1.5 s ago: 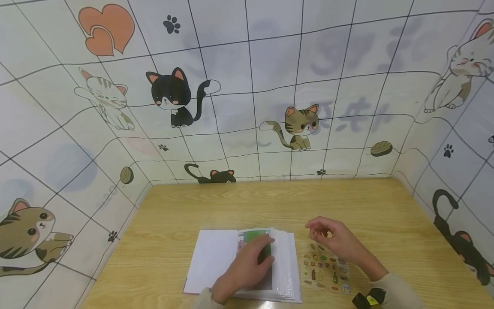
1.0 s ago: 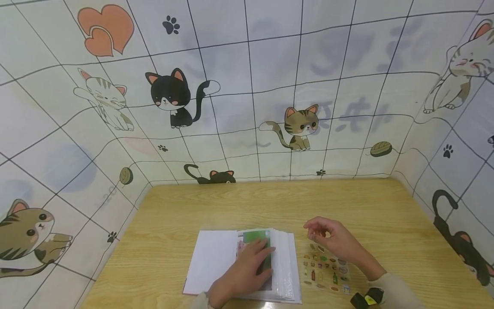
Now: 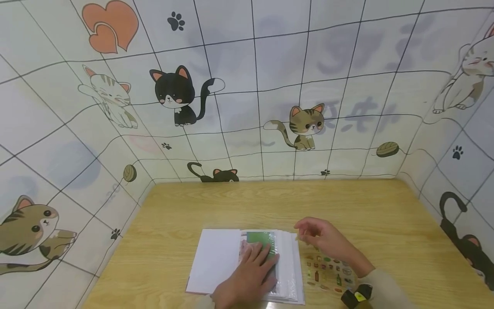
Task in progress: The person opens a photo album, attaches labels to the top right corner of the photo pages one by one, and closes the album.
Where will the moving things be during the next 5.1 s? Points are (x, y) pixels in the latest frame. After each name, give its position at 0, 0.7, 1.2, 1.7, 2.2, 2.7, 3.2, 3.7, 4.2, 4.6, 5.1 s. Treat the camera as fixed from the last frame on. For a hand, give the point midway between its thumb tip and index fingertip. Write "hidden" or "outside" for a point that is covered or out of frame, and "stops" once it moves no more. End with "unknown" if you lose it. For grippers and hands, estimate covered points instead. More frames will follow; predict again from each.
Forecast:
small yellow sticker: (296, 230) (275, 230) (272, 231) stops
right hand: (299, 233) (281, 232) (277, 232) (276, 231) (275, 231) (274, 233) (274, 234) (274, 234) (274, 234) stops

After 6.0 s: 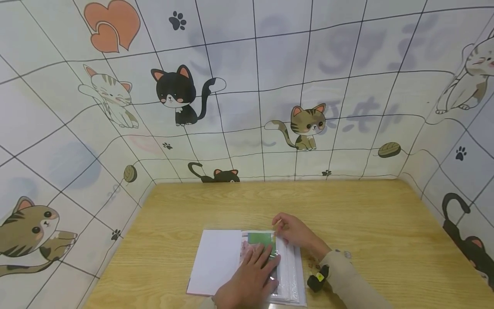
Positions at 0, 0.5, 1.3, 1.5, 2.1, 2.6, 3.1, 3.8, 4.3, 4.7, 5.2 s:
right hand: (278, 229) (284, 234) (286, 249) stops

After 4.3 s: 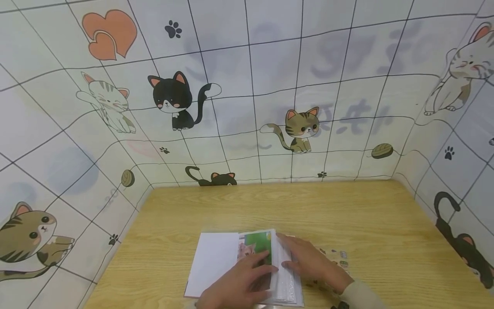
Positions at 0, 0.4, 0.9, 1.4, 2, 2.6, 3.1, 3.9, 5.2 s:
left hand: (277, 281) (278, 283) (277, 281) (277, 278) (250, 263) (219, 251) (208, 250) (208, 256) (233, 253)
right hand: (283, 248) (283, 252) (283, 248) (282, 253) (282, 254) (283, 254) (285, 252) (297, 247) (326, 255)

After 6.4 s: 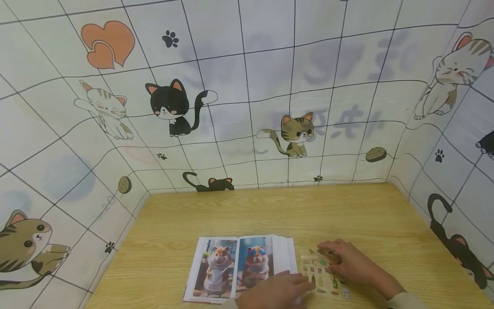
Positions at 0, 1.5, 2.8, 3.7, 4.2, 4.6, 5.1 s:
clear sticker sheet: (324, 275) (325, 277) (322, 276) (320, 285) stops
left hand: (315, 301) (315, 288) (309, 248) stops
right hand: (324, 259) (323, 247) (322, 246) (315, 257) stops

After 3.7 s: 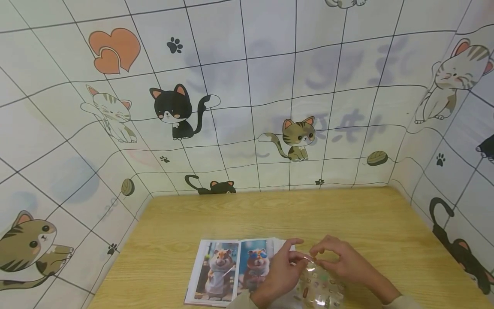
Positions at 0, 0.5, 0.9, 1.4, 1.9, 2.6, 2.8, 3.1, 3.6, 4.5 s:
right hand: (317, 259) (316, 259) (317, 260) (317, 261) (318, 265) (325, 264) (326, 261) (326, 258) stops

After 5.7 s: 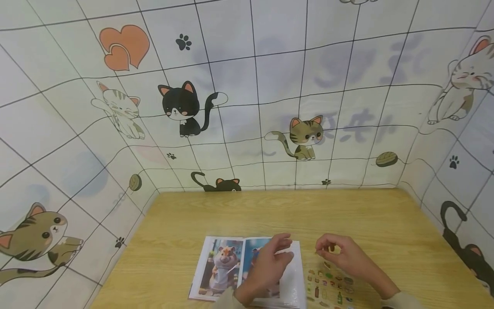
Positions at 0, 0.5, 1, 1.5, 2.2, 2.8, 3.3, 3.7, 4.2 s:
small tan sticker: (316, 252) (303, 250) (282, 246) (259, 239) (241, 240) stops
left hand: (296, 244) (275, 259) (260, 267) (260, 278) stops
right hand: (320, 252) (308, 249) (286, 246) (262, 240) (244, 238) (241, 242) stops

